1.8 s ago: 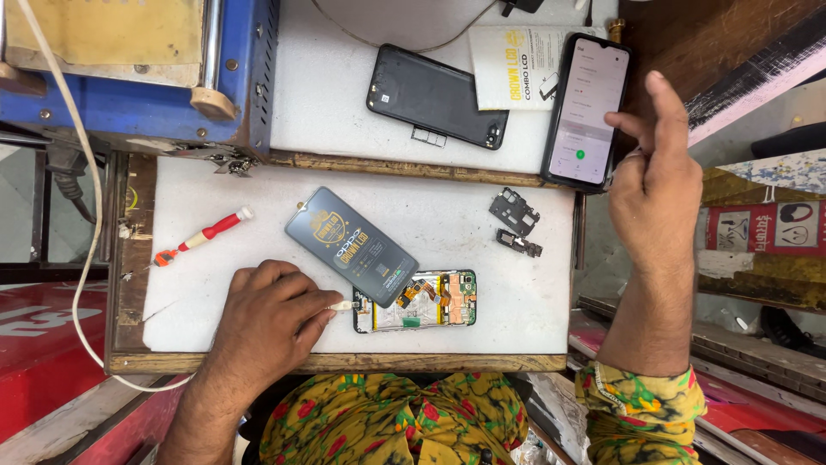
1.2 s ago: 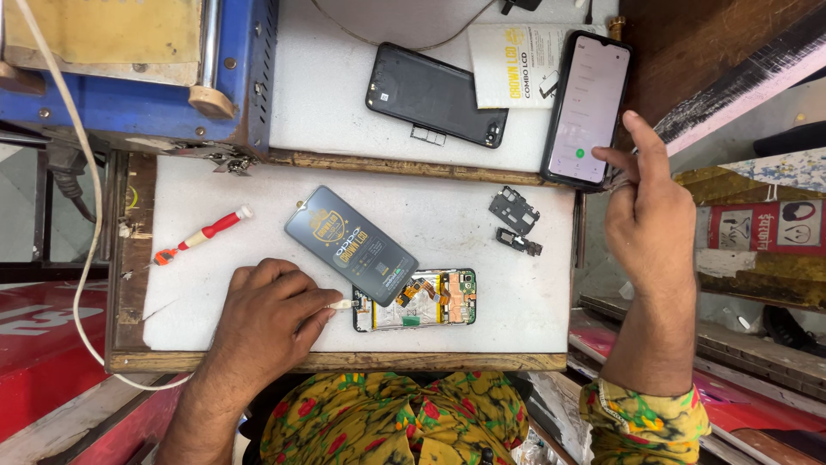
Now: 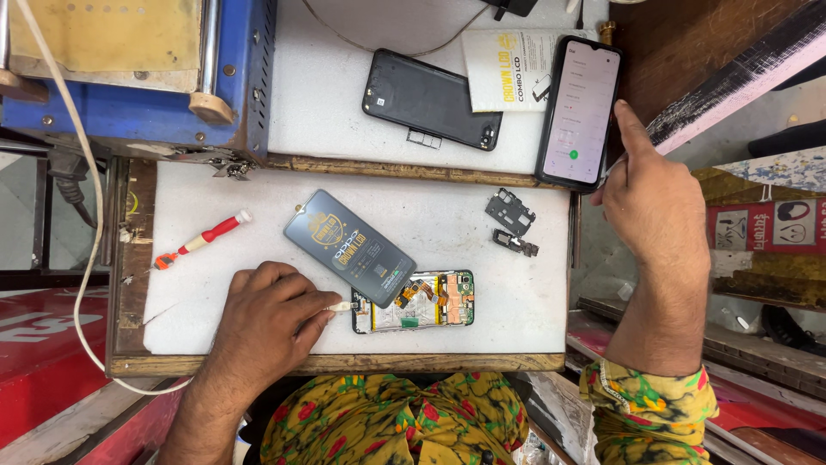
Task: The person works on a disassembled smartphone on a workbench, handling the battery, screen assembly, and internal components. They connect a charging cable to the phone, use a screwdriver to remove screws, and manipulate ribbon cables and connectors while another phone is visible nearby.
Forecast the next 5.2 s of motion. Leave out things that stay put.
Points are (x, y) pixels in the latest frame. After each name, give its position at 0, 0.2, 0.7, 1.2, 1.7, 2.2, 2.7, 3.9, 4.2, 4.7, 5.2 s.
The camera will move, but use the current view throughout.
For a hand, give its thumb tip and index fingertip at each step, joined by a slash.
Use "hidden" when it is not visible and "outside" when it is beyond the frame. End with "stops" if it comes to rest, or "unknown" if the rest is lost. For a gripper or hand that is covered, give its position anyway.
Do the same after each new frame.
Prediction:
smartphone in black case with lit screen: (580, 114) (580, 114) (580, 114) (580, 115) (574, 149) (575, 147) (573, 156) stops
right hand: (625, 160)/(627, 106) (623, 162)/(632, 104) (629, 166)/(628, 110) (535, 179)/(645, 109) (539, 213)/(629, 152) (532, 211)/(642, 140) (558, 197)/(626, 148) (504, 459)/(489, 435) outside/(459, 453) outside/(454, 463) (459, 408)/(438, 395)

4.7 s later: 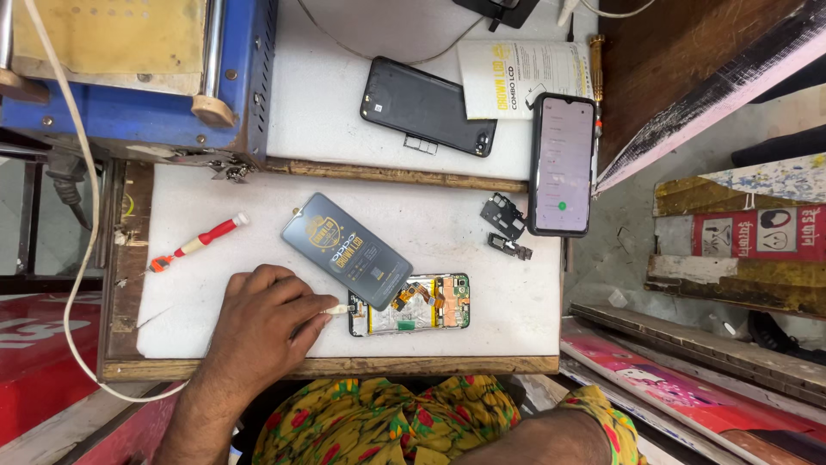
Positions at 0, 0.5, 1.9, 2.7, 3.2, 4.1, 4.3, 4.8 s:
right hand: outside/(453, 457) (457, 403)/(438, 390) (626, 215)/(612, 159) (599, 223)/(587, 178) (579, 236)/(574, 204) (533, 250)/(601, 198) (539, 238)/(617, 190) (463, 321)/(463, 293)

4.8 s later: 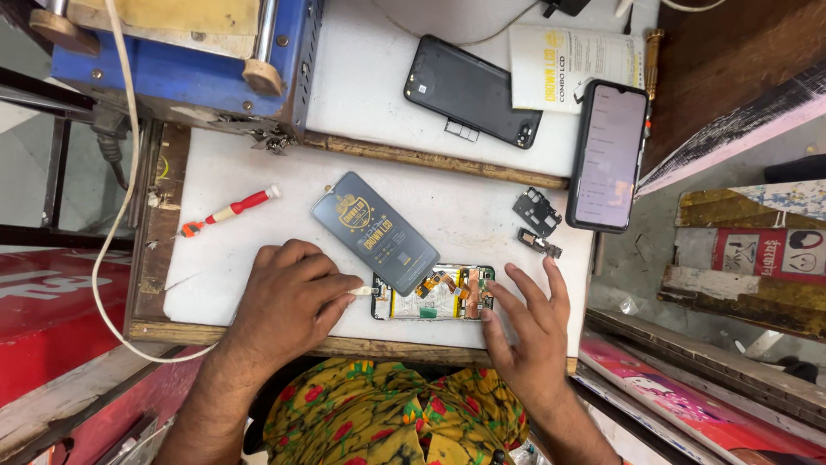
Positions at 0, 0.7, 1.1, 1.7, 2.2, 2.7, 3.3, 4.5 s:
right hand: (486, 315)/(490, 287) (470, 311)/(472, 294) (470, 312)/(474, 296) (471, 312)/(473, 294) (471, 312)/(472, 294) (471, 312)/(472, 294) (487, 309)/(486, 288) (569, 135)/(645, 34)

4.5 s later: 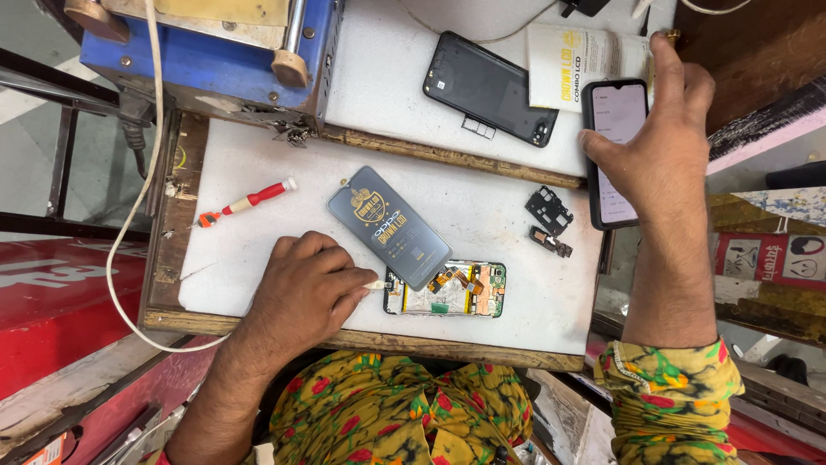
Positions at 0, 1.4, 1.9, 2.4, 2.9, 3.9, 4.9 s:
smartphone in black case with lit screen: (618, 154) (620, 149) (620, 149) (624, 147) (623, 146) (625, 147) (624, 193)
right hand: (583, 138)/(662, 40) (637, 238)/(664, 219) (625, 225)/(658, 210) (610, 222)/(666, 192) (653, 212)/(661, 182) (575, 216)/(666, 157) (569, 259)/(656, 224)

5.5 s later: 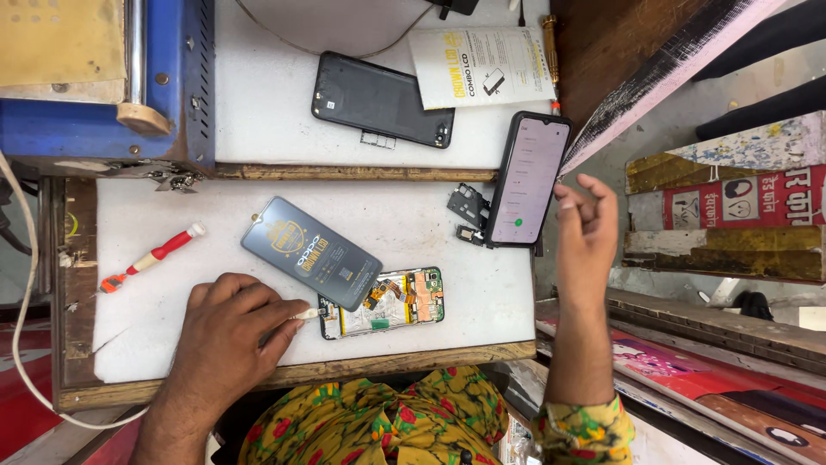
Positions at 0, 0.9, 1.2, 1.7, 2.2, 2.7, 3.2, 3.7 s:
right hand: (566, 197)/(585, 175) (572, 178)/(589, 166) (578, 188)/(596, 175) (529, 210)/(607, 159) (558, 196)/(629, 157) (526, 218)/(607, 169) (520, 223)/(603, 170) (522, 258)/(541, 234)

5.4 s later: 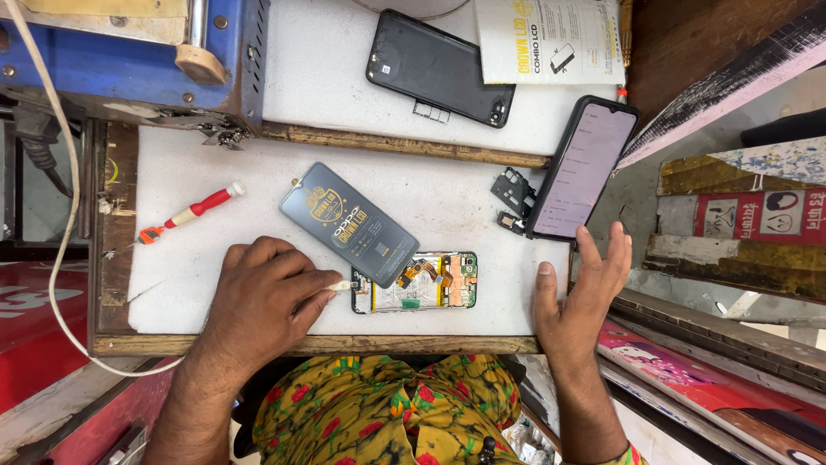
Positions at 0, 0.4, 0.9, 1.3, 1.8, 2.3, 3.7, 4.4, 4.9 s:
left hand: (330, 299)/(338, 277) (330, 297)/(334, 279) (330, 297)/(332, 280) (330, 297)/(332, 280) (422, 364)/(443, 330) (439, 341)/(454, 301) (450, 346)/(451, 305) (453, 352)/(449, 306) (452, 354)/(450, 308)
right hand: (547, 266)/(582, 231) (539, 275)/(549, 258) (468, 309)/(458, 292) (468, 307)/(457, 293) (470, 307)/(461, 290) (528, 289)/(518, 277) (575, 236)/(608, 207) (605, 216)/(633, 187) (607, 191)/(648, 158)

